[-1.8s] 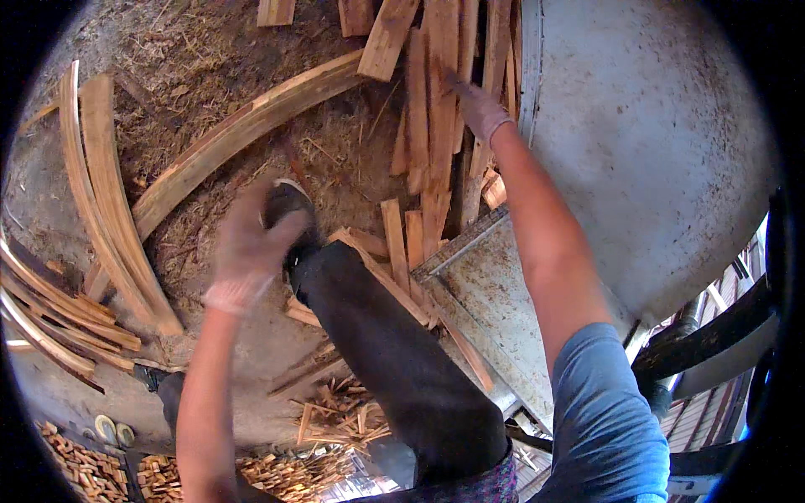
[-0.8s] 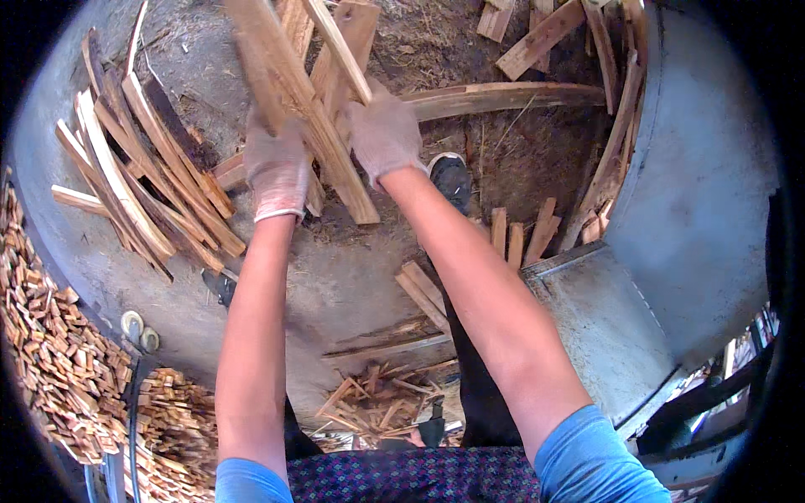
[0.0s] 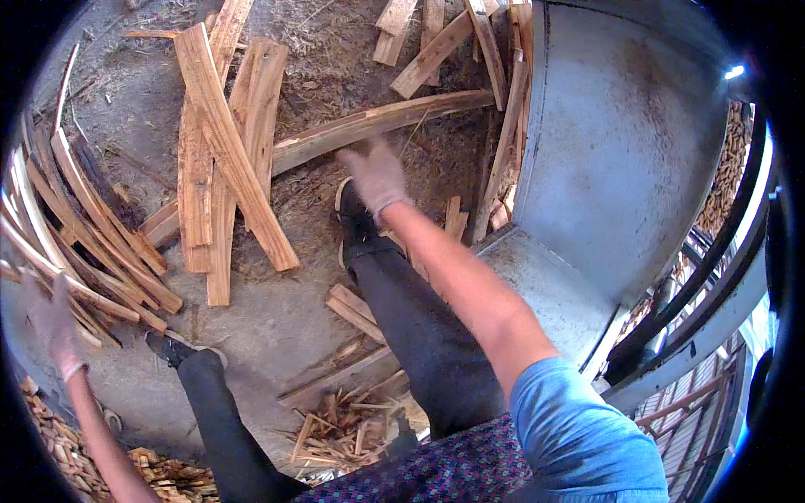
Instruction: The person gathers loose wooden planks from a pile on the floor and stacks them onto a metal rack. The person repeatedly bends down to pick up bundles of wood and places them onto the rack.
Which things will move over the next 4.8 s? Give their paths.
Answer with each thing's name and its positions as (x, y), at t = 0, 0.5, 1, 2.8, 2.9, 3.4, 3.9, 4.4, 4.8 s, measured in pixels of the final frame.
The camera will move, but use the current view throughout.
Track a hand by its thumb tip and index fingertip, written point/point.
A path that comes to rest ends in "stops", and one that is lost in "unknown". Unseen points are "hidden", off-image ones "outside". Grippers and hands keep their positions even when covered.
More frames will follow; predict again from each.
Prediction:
thin pale wood strip: (60, 277) (75, 262) stops
flat tan wooden plank: (434, 54) (430, 57) (436, 59) (373, 84) (373, 84) (371, 104) (368, 120) (283, 136) (179, 133)
pair of light wooden planks: hidden hidden hidden (394, 104) (394, 104) (385, 101) (424, 77) (379, 113) (253, 148)
left hand: (63, 275)/(37, 265) (240, 176)/(178, 157) (240, 176)/(184, 151) (338, 165)/(309, 117) (345, 164)/(318, 118) (346, 169)/(332, 132) (370, 162)/(350, 131) (283, 213)/(246, 178) (201, 199)/(161, 181)
right hand: (343, 153)/(362, 139) (394, 59)/(436, 64) (405, 72)/(423, 65) (373, 160)/(397, 132) (390, 145)/(419, 112) (457, 128)/(493, 89) (431, 122)/(471, 97) (365, 179)/(389, 147) (427, 156)/(445, 150)

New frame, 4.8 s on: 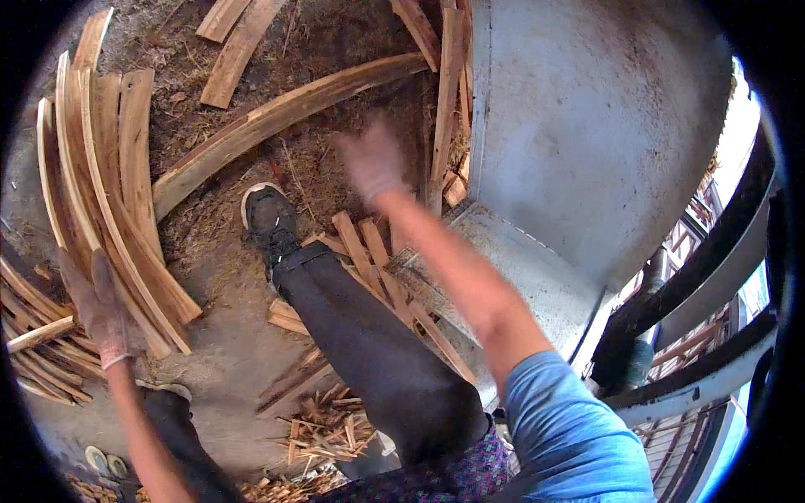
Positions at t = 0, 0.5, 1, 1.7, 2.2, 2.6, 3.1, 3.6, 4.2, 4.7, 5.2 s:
flat tan wooden plank: (57, 207) (58, 189) stops
wood slab with dark bark: (445, 107) (451, 109) (317, 103) (15, 256) (27, 269) stops
bunch of short wooden planks: hidden hidden (223, 3) (223, 3) (223, 3) (238, 3) (318, 1) (225, 29) (93, 156) (84, 146) (84, 146)
narrow tan wooden plank: (239, 53) (239, 53) (239, 53) (239, 53) (239, 53) (239, 53) (239, 53) (239, 53) (302, 39) (137, 145) (133, 211)
bunch of long pale planks: hidden hidden hidden hidden hidden hidden (326, 11) (326, 11) (326, 11) (326, 11) (387, 57)
left hand: (102, 258)/(66, 250) (125, 244)/(79, 224) (127, 232)/(76, 217) (48, 314)/(38, 306) (145, 205)/(81, 174) (147, 212)/(83, 181) (148, 209)/(86, 178) (141, 217)/(87, 187) (141, 186)/(76, 161) (112, 200)/(69, 183) (126, 204)/(69, 178)
right hand: (341, 140)/(368, 127) (447, 90)/(463, 86) (325, 143)/(342, 136) (114, 148)/(144, 122) outside outside (306, 17)/(325, 13) (254, 67)/(241, 30) (270, 46)/(302, 38) (138, 228)/(163, 180) (352, 40)/(406, 23)

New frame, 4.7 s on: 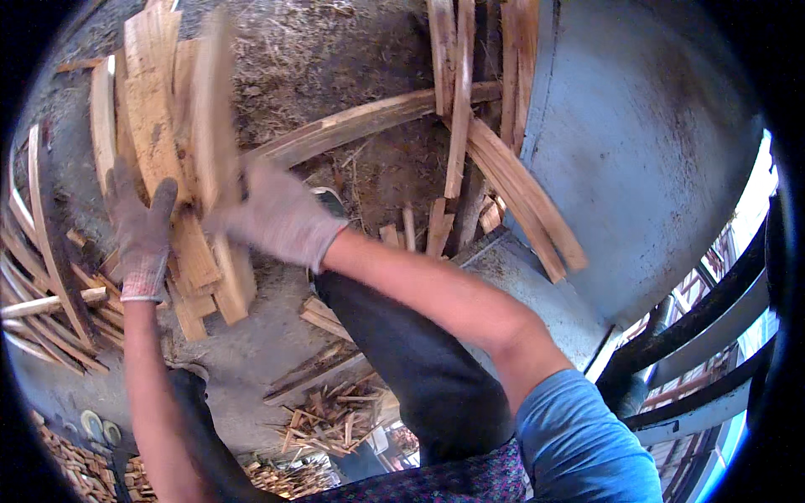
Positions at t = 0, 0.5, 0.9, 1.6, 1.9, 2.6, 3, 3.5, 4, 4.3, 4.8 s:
bundle of wooden planks: (170, 157) (170, 157) (170, 157) (170, 157) (170, 157) (170, 157) (175, 217) (189, 213) (193, 238) (181, 317) (175, 476)
narrow tan wooden plank: (216, 138) (204, 204) (204, 204) (204, 204) (204, 204) (204, 204) hidden hidden hidden hidden hidden
bunch of long pale planks: (453, 75) (453, 90) (376, 200) (158, 328) (110, 285) (149, 210) (155, 219) (167, 217) (174, 246) (186, 317) (187, 470)
pair of long tan planks: (526, 195) (526, 195) (526, 195) (526, 195) (526, 195) (487, 245) (251, 198) (220, 216) (225, 238) (206, 306) outside
left hand: (170, 184)/(120, 158) (184, 190)/(121, 153) (191, 193)/(129, 160) (98, 281)/(133, 227) (83, 213)/(90, 203) (120, 238)/(94, 221) (118, 178)/(133, 179) (173, 256)/(158, 231) (183, 279)/(180, 267) (193, 377)/(188, 361) outside/(241, 476)
right hand: (212, 223)/(235, 176) (421, 65)/(471, 56) (373, 149)/(366, 143) (260, 413)/(273, 393) (461, 204)/(495, 172) (479, 276)/(474, 272) (257, 208)/(255, 180) (234, 231)/(234, 221) (244, 262)/(239, 248) (255, 334)/(254, 328) outside/(254, 491)

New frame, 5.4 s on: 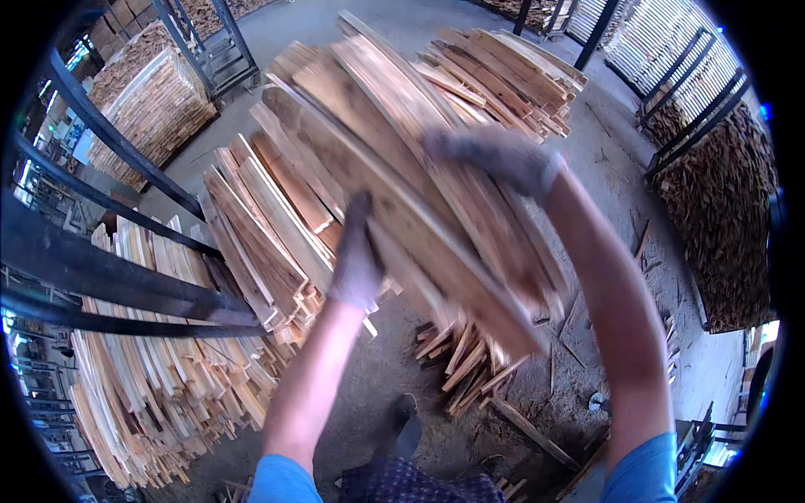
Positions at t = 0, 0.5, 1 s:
bundle of wooden planks: (409, 189) (341, 152) (360, 157)
left hand: (355, 194)/(376, 188) (322, 188)/(285, 174) (295, 204)/(277, 194)
right hand: (431, 141)/(433, 157) (358, 159)/(381, 119) (341, 207)/(364, 160)

